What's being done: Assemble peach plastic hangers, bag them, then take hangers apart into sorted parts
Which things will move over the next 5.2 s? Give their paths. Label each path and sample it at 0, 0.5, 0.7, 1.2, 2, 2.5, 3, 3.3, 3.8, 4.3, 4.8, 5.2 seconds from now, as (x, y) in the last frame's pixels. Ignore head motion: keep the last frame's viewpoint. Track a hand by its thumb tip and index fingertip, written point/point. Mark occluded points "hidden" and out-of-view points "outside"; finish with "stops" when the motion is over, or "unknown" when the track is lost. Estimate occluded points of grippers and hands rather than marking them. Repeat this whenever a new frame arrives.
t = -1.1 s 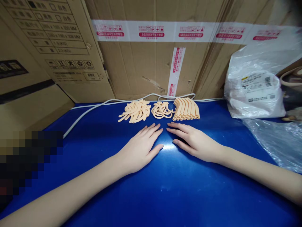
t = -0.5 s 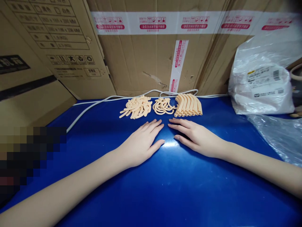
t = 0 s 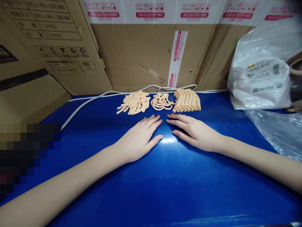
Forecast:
pair of curved peach hanger arms: hidden hidden hidden hidden (197, 100) (196, 99) (195, 97) (180, 136) (174, 140) (174, 138) (172, 138) (171, 145)
right hand: (173, 132)/(165, 121) (173, 132)/(165, 123) (173, 132)/(165, 123) (185, 98)/(184, 95) (190, 94)/(195, 91) (193, 93)/(196, 90) (194, 93)/(192, 91) (177, 134)/(177, 135) (172, 140)/(170, 136) (177, 144)/(172, 134) (176, 145)/(173, 138) (177, 154)/(177, 146)

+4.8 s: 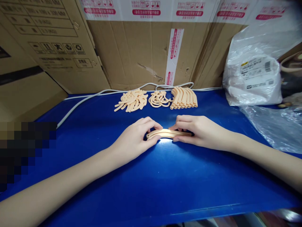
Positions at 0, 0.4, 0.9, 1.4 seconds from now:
pair of curved peach hanger arms: (169, 133) (169, 140) (170, 142) (171, 144)
left hand: (159, 135)/(162, 133) (157, 144)/(162, 140) (159, 143)/(161, 141) (160, 146)/(160, 143)
right hand: (174, 140)/(170, 133) (175, 148)/(174, 141) (173, 144)/(174, 137) (164, 102)/(167, 101)

